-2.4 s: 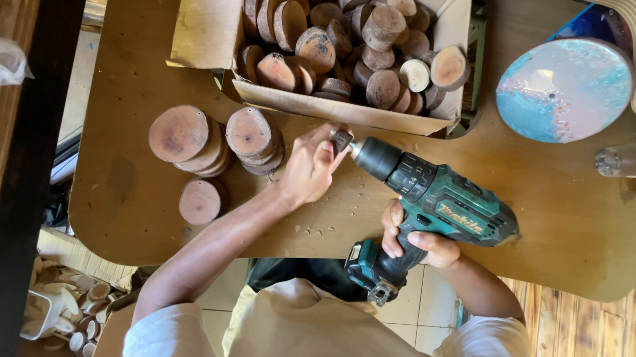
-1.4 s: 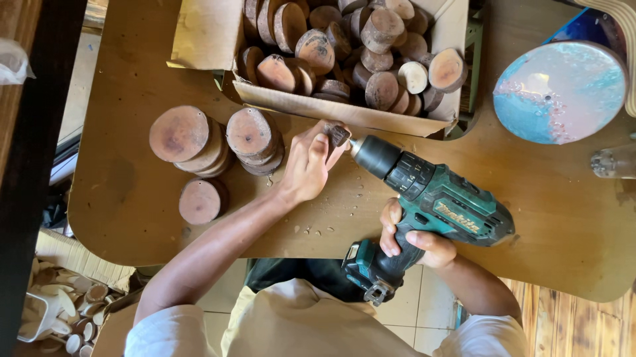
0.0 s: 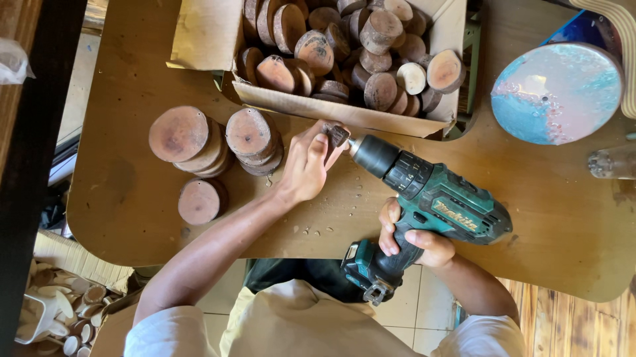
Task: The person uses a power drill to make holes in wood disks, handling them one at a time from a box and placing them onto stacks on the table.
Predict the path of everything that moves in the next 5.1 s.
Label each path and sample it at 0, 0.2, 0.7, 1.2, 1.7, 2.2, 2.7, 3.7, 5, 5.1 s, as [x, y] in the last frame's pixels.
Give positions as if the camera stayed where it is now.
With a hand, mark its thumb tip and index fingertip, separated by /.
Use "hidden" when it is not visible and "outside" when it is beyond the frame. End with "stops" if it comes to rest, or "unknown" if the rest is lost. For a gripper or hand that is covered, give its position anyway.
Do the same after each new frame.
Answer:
teal and black cordless drill: [435, 201] [436, 201] [434, 201] [436, 201] [437, 201] [447, 201] [442, 177] [411, 162] stops
wood disk with dark bark edge: [335, 138] [332, 136] [338, 139] [337, 138] [334, 136] [315, 127] [331, 145] [326, 137] [270, 170] [240, 195]
left hand: [318, 128]/[342, 140] [313, 132]/[341, 137] [318, 131]/[346, 136] [317, 135]/[344, 138] [317, 130]/[342, 137] [310, 120]/[329, 121] [351, 166]/[331, 117] [319, 139]/[319, 107] [275, 182]/[264, 144] [263, 218]/[223, 160]
right hand: [408, 239]/[392, 221] [409, 239]/[392, 221] [408, 239]/[392, 221] [410, 240]/[392, 221] [410, 239]/[393, 220] [418, 240]/[401, 219] [425, 222]/[396, 192] [412, 192]/[379, 177] stops

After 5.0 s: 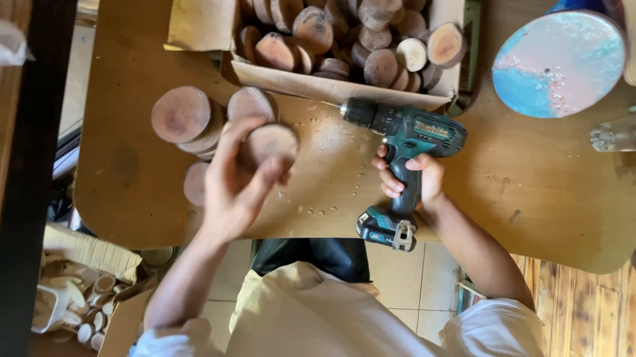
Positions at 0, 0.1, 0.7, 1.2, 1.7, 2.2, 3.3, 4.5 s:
wood disk with dark bark edge: [270, 148] [242, 175] [199, 187] [199, 186] [197, 184] stops
wood disk with black blotch: [313, 31] [313, 31] [313, 31] [313, 31] [313, 31] [313, 31] [313, 31] [377, 96]
left hand: [276, 160]/[263, 122] [265, 197]/[223, 140] [223, 197]/[175, 170] [222, 196]/[173, 170] [227, 200]/[168, 167] [225, 201]/[166, 168] [229, 141]/[187, 81] [388, 97]/[377, 73]

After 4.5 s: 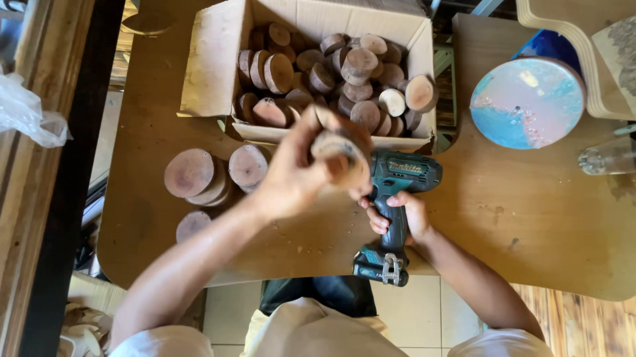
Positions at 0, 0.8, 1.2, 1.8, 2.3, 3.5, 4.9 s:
teal and black cordless drill: [395, 176] [424, 170] [434, 170] [433, 188] [429, 197] [422, 178] [401, 174]
wood disk with black blotch: [341, 157] [264, 179] [296, 168] [316, 176] [314, 171] [317, 182] hidden
left hand: [345, 161]/[340, 138] [218, 182]/[260, 143] [275, 172]/[299, 138] [296, 166]/[326, 153] [292, 159]/[324, 142] [312, 165]/[326, 160] [343, 104]/[332, 77]
right hand: [390, 204]/[369, 197] [424, 208]/[389, 185] [429, 202]/[400, 186] [426, 231]/[390, 205] [421, 240]/[386, 215] [418, 216]/[384, 194] [403, 204]/[374, 195]

